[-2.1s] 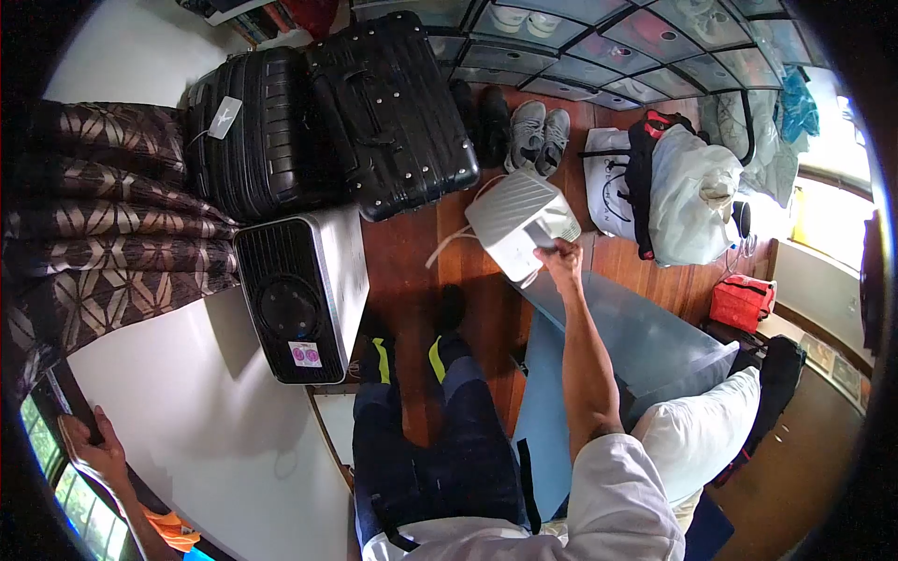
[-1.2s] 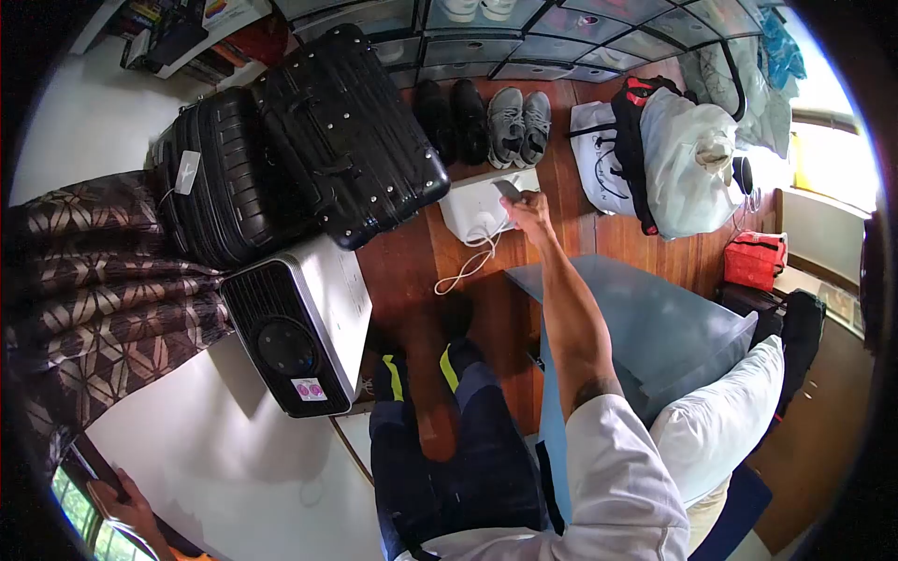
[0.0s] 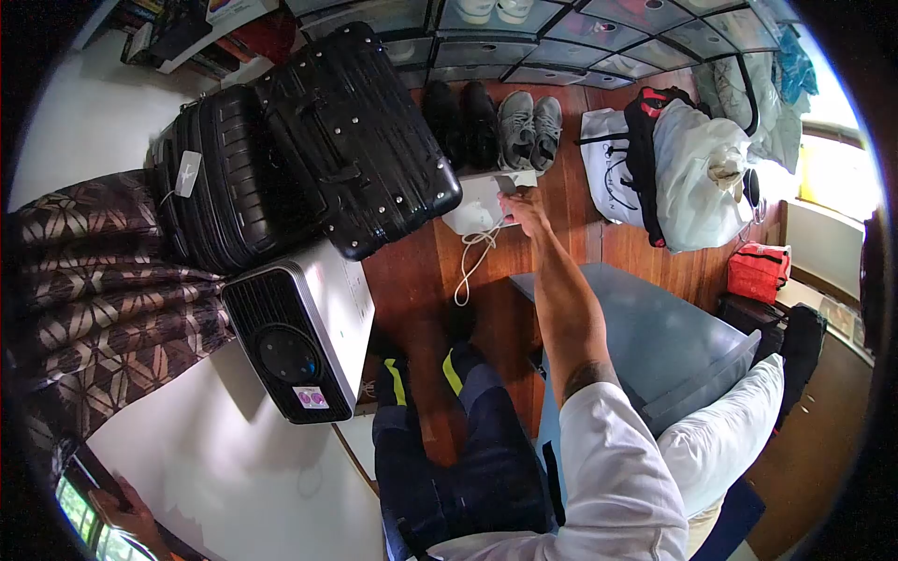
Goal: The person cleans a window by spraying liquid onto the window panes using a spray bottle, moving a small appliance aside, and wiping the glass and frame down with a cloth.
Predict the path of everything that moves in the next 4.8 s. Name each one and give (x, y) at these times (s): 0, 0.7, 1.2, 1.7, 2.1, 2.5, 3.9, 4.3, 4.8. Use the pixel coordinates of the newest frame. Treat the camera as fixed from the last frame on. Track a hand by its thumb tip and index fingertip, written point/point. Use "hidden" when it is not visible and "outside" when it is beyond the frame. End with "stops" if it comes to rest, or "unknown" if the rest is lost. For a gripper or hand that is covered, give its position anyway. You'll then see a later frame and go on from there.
small white appliance with cord: (484, 202) (456, 269) hidden hidden hidden hidden hidden hidden hidden
orange cloth: outside outside (185, 556) (177, 507) hidden hidden hidden hidden outside
left hand: (109, 474)/(114, 498) (122, 496)/(111, 484) outside outside unknown
right hand: (496, 189)/(502, 197) (416, 387)/(425, 378) outside/(134, 551) (159, 508)/(149, 497) unknown

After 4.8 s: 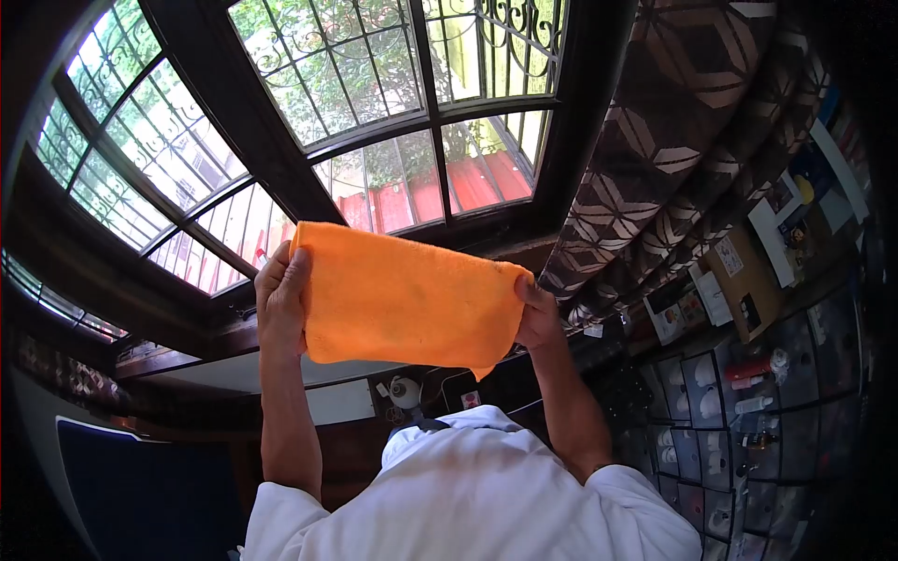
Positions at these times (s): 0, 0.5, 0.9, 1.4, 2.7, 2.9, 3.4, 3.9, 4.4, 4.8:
orange cloth: (407, 302) (395, 266) (409, 282) (423, 294) (430, 262) (407, 228) (519, 243) (476, 323) (518, 314) (585, 55)
blue spray bottle: (301, 296) (301, 296) (301, 296) (301, 296) (301, 296) (301, 296) (301, 296) (313, 300) (295, 283) outside
left hand: (299, 247)/(318, 244) (391, 203)/(400, 220) (382, 220)/(391, 231) (397, 232)/(412, 231) (351, 203)/(364, 203) (333, 152)/(349, 147) (219, 299)/(195, 285) (296, 268)/(274, 263) (276, 245)/(263, 221) unknown
right hand: (528, 274)/(490, 265) (406, 290)/(420, 229) (403, 288)/(403, 259) (423, 281)/(417, 272) (537, 222)/(472, 204) (447, 219)/(413, 162) (585, 246)/(548, 218) (520, 306)/(506, 291) (551, 309)/(534, 295) (615, 60)/(596, 37)

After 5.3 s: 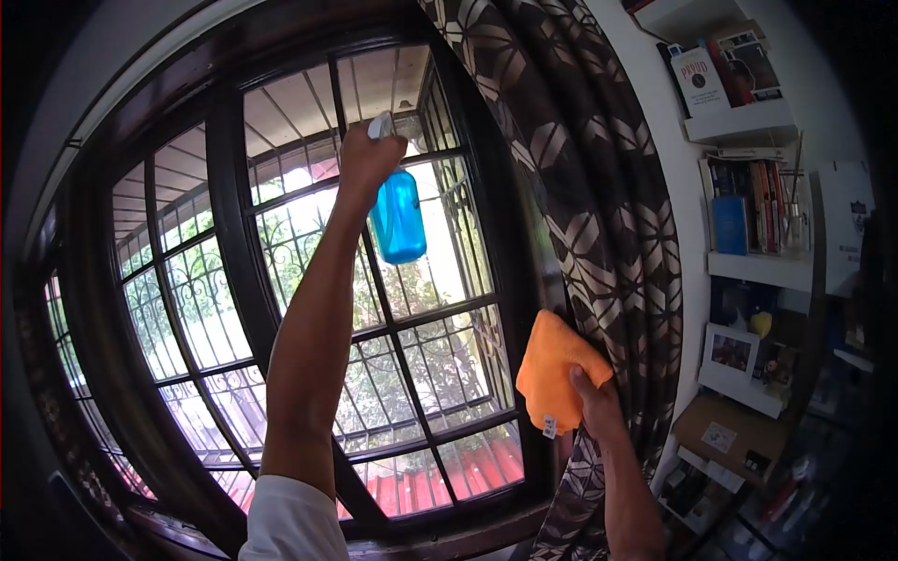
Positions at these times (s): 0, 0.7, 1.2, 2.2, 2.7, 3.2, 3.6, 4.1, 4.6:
orange cloth: (560, 372) (559, 375) (550, 378) (542, 390) (544, 390) (553, 398) (550, 397) (562, 405) (558, 411)
blue spray bottle: (394, 205) (344, 225) (278, 198) (325, 397) (423, 367) (385, 500) (422, 504) (408, 559) (471, 548)
brown patterned curtain: (603, 231) (602, 238) (602, 235) (612, 265) (613, 274) (623, 288) (628, 299) (636, 334) (635, 337)
left hand: (393, 139)/(396, 138) (342, 145)/(340, 142) (267, 130)/(265, 136) (317, 346)/(310, 311) (425, 303)/(423, 294) (380, 468)/(376, 452) (432, 475)/(430, 452) (407, 535)/(401, 521) (491, 522)/(487, 509)
right hand: (576, 364)/(567, 353) (576, 364)/(568, 351) (566, 367)/(559, 354) (559, 375)/(552, 360) (563, 372)/(554, 359) (569, 385)/(565, 370) (568, 385)/(565, 369) (582, 396)/(579, 380) (577, 400)/(575, 382)

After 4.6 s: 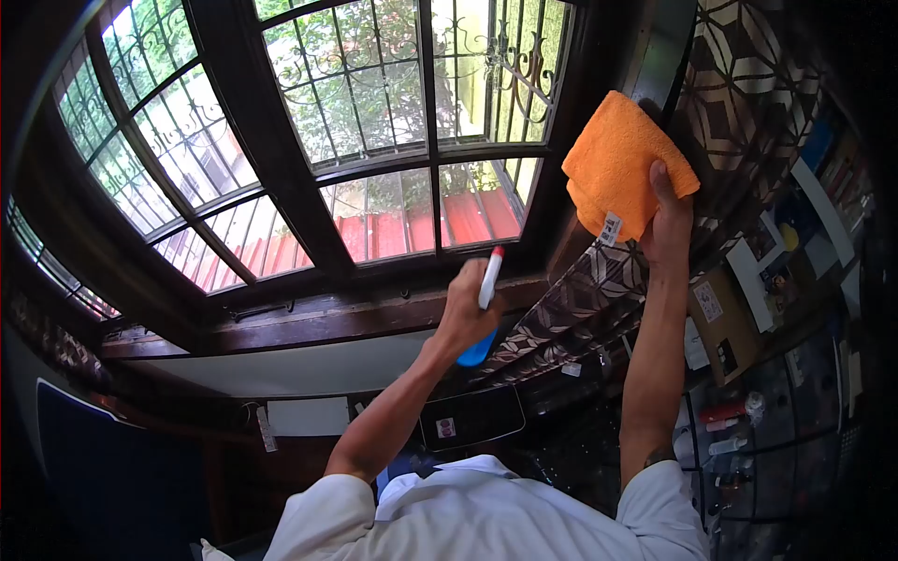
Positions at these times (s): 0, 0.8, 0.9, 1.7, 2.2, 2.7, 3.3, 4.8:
orange cloth: (624, 167) (586, 176) (588, 180) outside hidden hidden hidden hidden
blue spray bottle: (477, 330) (338, 344) (307, 339) (250, 293) (250, 293) hidden hidden hidden
brown patterned curtain: (737, 140) (677, 155) (672, 175) hidden hidden hidden hidden hidden
left hand: (492, 290)/(493, 271) (346, 320)/(339, 299) (304, 320)/(294, 301) (265, 281)/(221, 257) unknown
right hand: (663, 164)/(649, 144) (622, 170)/(616, 154) (625, 175)/(616, 161) outside unknown

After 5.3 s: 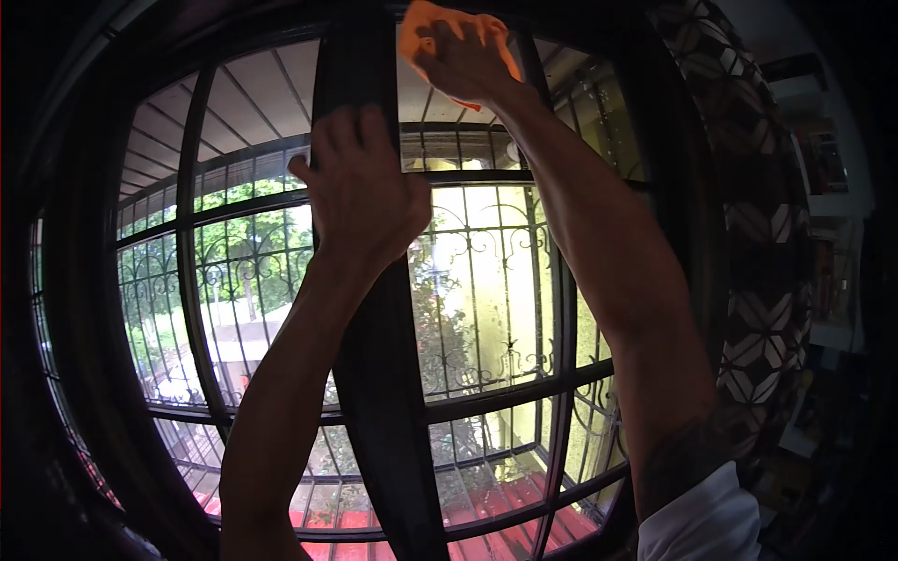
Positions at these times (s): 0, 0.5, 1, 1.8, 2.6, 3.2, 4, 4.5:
orange cloth: (456, 49) (459, 49) (490, 48) (498, 162) (486, 51) (456, 137) (472, 148) (519, 66)
left hand: (401, 175)/(364, 109) (395, 87)/(379, 58) (392, 88)/(370, 54) (375, 82)/(358, 38) (379, 92)/(367, 40) (381, 93)/(360, 42) (378, 92)/(362, 34) (374, 88)/(361, 32)
right hand: (412, 54)/(422, 25) (416, 54)/(418, 22) (460, 46)/(466, 20) (491, 167)/(456, 151) (446, 50)/(454, 19) (447, 144)/(410, 127) (477, 153)/(444, 133) (502, 73)/(509, 60)

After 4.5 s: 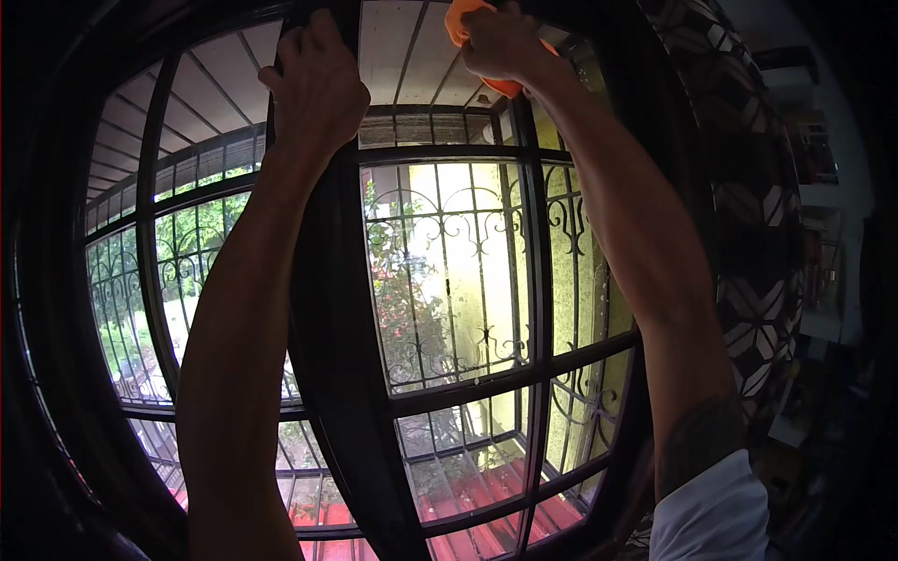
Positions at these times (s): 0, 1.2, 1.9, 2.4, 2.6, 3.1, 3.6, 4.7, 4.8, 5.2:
orange cloth: (491, 42) (465, 22) (482, 144) (400, 50) (417, 128) (525, 147) (541, 59) (548, 69) (555, 89) (550, 57)
left hand: (334, 66)/(321, 9) (340, 74)/(326, 13) (337, 68)/(321, 16) (353, 66)/(319, 14) (341, 68)/(322, 6) (321, 71)/(309, 17) (417, 82)/(406, 33) (494, 158)/(502, 141) (500, 151)/(505, 143) (497, 158)/(505, 144)
right hand: (472, 49)/(481, 37) (446, 32)/(439, 6) (490, 146)/(466, 116) (386, 54)/(367, 35) (407, 134)/(366, 106) (506, 161)/(498, 146) (515, 42)/(520, 16) (533, 59)/(529, 38) (537, 81)/(527, 55) (526, 52)/(520, 21)

